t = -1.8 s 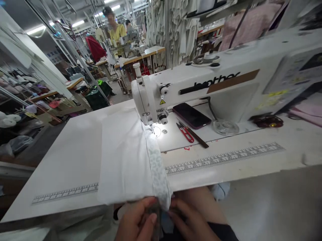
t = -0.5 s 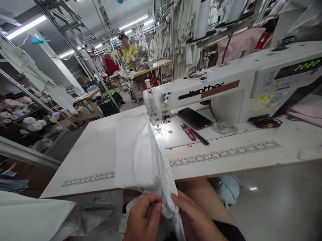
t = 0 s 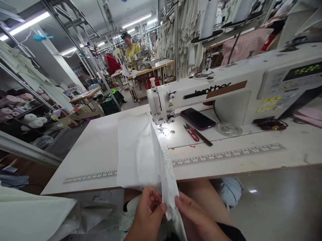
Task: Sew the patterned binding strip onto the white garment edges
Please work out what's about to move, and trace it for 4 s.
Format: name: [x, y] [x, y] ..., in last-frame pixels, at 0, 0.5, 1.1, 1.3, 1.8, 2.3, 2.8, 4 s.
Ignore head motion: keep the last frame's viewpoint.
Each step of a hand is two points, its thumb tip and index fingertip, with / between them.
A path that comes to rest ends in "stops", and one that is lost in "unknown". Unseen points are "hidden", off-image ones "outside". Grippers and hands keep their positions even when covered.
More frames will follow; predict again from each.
white garment with patterned binding: [147, 164] [144, 164] [144, 164] [144, 160] [144, 159] [145, 159] [145, 159] [148, 152]
left hand: [168, 203]/[159, 202] [164, 211]/[162, 212] [163, 216]/[168, 214] [163, 209]/[168, 213] [166, 216]/[162, 206] [164, 207]/[171, 212] [168, 208]/[164, 208] [195, 194]/[197, 200]
right hand: [176, 197]/[163, 197] [162, 209]/[156, 208] [162, 201]/[159, 206] [163, 201]/[159, 207] [166, 197]/[159, 204] [167, 197]/[163, 206] [169, 198]/[161, 206] [195, 211]/[196, 195]

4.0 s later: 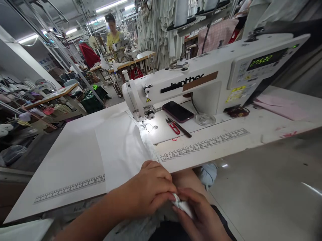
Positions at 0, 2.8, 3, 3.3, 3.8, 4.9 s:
white garment with patterned binding: [128, 154] [134, 159] [133, 156] [124, 149] [124, 149] [132, 149]
left hand: [175, 192]/[177, 197] [143, 131]/[145, 131] [143, 129]/[144, 130] [156, 153]/[155, 143] [154, 158]/[155, 149] [143, 129]/[143, 131]

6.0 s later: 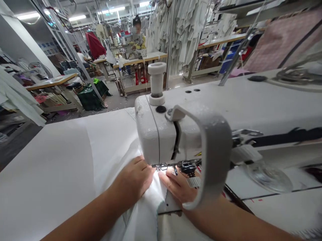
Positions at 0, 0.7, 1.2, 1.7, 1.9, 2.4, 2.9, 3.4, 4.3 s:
white garment with patterned binding: [135, 208] [127, 220] [122, 210] [51, 236] [67, 238] [97, 199] [97, 189] [103, 189] [104, 187]
left hand: [151, 172]/[153, 176] [149, 178]/[155, 176] unknown
right hand: [178, 192]/[160, 184] [175, 192]/[160, 184] [165, 225]/[147, 214] outside/[147, 224] [161, 229]/[149, 223] [189, 201]/[169, 195] [180, 196]/[157, 181] [183, 200]/[161, 181] [182, 190]/[166, 184]

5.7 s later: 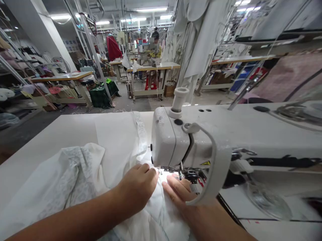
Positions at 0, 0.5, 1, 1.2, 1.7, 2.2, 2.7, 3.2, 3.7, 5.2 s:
white garment with patterned binding: [103, 177] [107, 170] [112, 170] [110, 172] [99, 182] outside [53, 228] outside [56, 226] hidden
right hand: [185, 204]/[165, 182] [175, 198]/[161, 188] [176, 196]/[166, 191] [179, 197]/[176, 206] [174, 219]/[174, 205] outside outside/[111, 237] [134, 231]/[118, 218] outside unknown

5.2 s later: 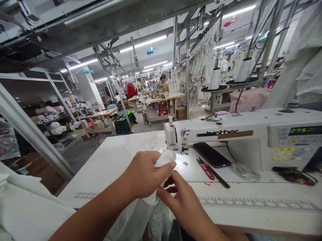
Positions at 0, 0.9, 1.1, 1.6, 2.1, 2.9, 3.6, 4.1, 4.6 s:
white garment with patterned binding: [148, 201] [141, 199] [141, 196] [140, 192] [140, 189] [133, 180] stops
left hand: [176, 165]/[160, 177] [152, 175]/[152, 178] [153, 180]/[153, 180] [159, 186]/[159, 185] [156, 191]/[156, 189] [125, 160]/[127, 161] [139, 192]/[139, 192] [135, 206]/[141, 202] [137, 205]/[136, 207]
right hand: [157, 184]/[159, 181] [161, 194]/[161, 191] [164, 185]/[163, 187] [169, 196]/[158, 184] [164, 188]/[162, 193] [152, 219]/[147, 219] [140, 189]/[138, 193] [139, 197]/[141, 199] [140, 198]/[149, 208]

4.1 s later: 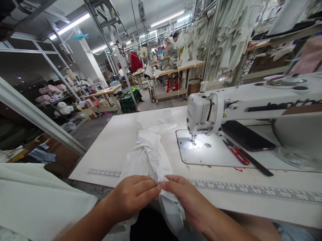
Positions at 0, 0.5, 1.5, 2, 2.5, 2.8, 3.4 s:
white garment with patterned binding: [149, 166] [149, 165] [151, 162] [156, 161] stops
left hand: [154, 196]/[162, 192] [156, 193]/[155, 195] [186, 168]/[178, 178] [190, 180]/[191, 178] [185, 180]/[189, 182] [189, 181]/[192, 186] [189, 183]/[195, 191]
right hand: [158, 185]/[159, 187] [158, 186]/[170, 197] [194, 168]/[186, 160] [197, 181]/[194, 172] [190, 192]/[197, 198] [196, 191]/[204, 201] [204, 187]/[194, 183]

